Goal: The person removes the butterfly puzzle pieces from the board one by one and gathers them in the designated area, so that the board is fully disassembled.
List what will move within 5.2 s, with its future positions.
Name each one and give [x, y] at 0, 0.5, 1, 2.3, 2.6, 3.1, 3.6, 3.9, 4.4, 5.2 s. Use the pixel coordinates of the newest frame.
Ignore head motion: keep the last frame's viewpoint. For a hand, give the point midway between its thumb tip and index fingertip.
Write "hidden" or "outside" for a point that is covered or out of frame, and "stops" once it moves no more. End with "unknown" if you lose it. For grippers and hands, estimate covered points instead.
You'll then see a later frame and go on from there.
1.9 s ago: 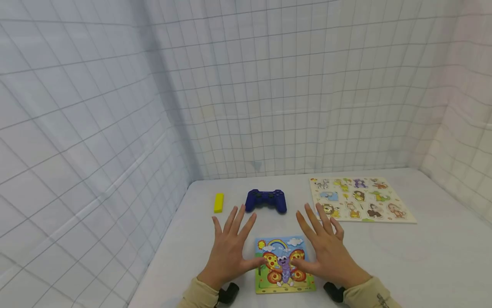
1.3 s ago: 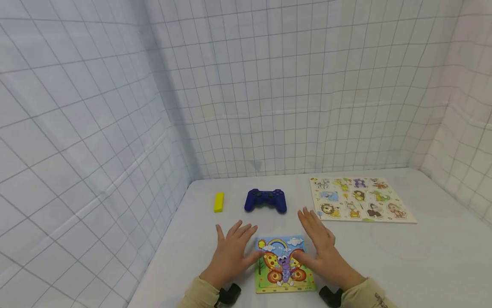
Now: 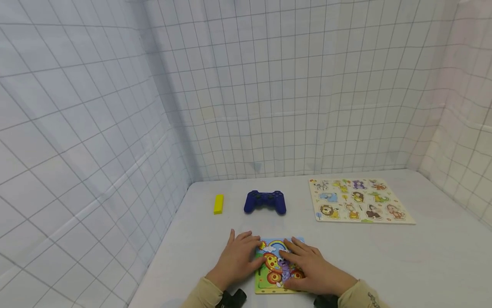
sun puzzle piece: [264, 246] [264, 246] [264, 246] [234, 242] [219, 246] [218, 248] stops
left hand: [257, 250] [256, 250] [256, 247] [224, 233] [209, 239] [208, 244] [215, 237] [260, 241] [270, 248] [270, 246]

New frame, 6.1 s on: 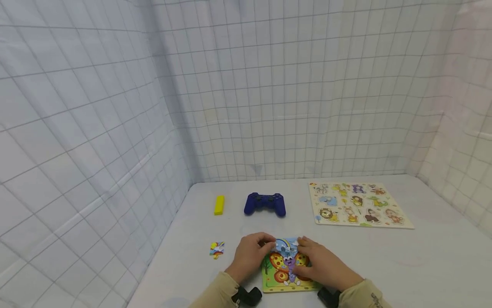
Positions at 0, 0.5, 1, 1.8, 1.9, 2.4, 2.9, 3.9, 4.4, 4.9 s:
rainbow puzzle piece: [283, 245] [235, 240] [234, 246] stops
left hand: [267, 241] [221, 238] [220, 245] [218, 239] [220, 237] [276, 252] [285, 249] stops

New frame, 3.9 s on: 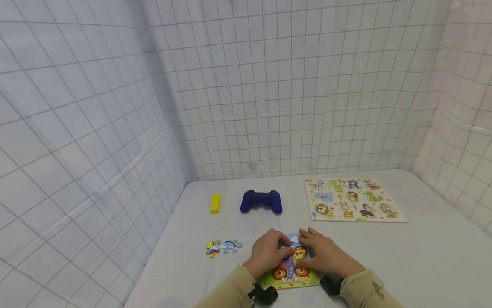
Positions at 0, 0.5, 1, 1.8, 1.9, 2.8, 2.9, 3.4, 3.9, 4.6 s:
cloud puzzle piece: [298, 240] [297, 240] [298, 241] [244, 235] [245, 237] [252, 244] stops
left hand: [284, 248] [285, 247] [284, 245] [233, 237] [234, 239] [240, 247] [240, 247] [256, 255] [262, 260] [262, 258]
right hand: [287, 250] [289, 243] [289, 242] [291, 242] [291, 242] [291, 242] [291, 242] [291, 240] [270, 246] unknown

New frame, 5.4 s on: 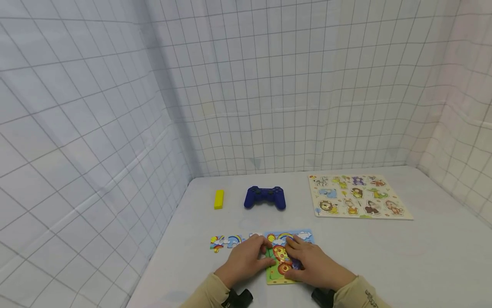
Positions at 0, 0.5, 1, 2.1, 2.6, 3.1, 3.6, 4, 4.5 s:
tree and wing puzzle piece: [277, 253] [277, 253] [276, 253] [250, 246] [219, 255] [216, 261] stops
left hand: [266, 255] [267, 253] [266, 253] [238, 247] [207, 257] [205, 263] stops

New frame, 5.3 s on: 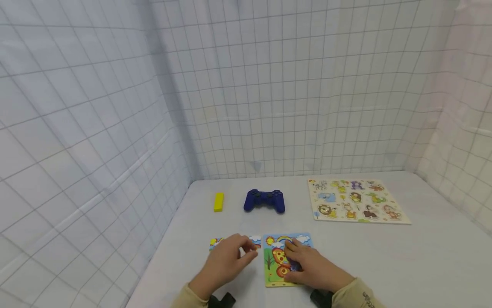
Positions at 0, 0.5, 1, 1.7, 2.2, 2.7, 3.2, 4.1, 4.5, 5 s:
purple butterfly face puzzle piece: hidden [291, 258] [291, 258] [290, 258] [291, 257] [291, 256] [291, 256] [236, 251] [233, 262] [234, 263]
left hand: [247, 251] [270, 253] [273, 254] [275, 252] [276, 251] [277, 249] [279, 248] [226, 241] [223, 254] [224, 256]
right hand: [273, 262] [276, 257] [286, 261] stops

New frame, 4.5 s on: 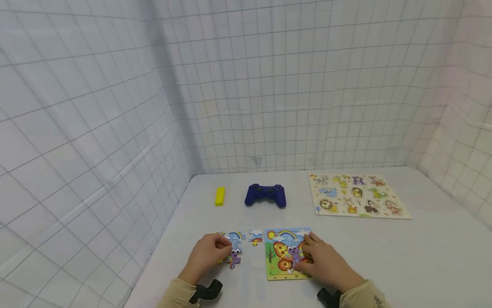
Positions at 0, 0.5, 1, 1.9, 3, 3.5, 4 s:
left hand: [225, 248] [225, 250] [225, 251] [261, 240] [290, 250] stops
right hand: [287, 258] [288, 258] [288, 258] [288, 258] [296, 248] stops

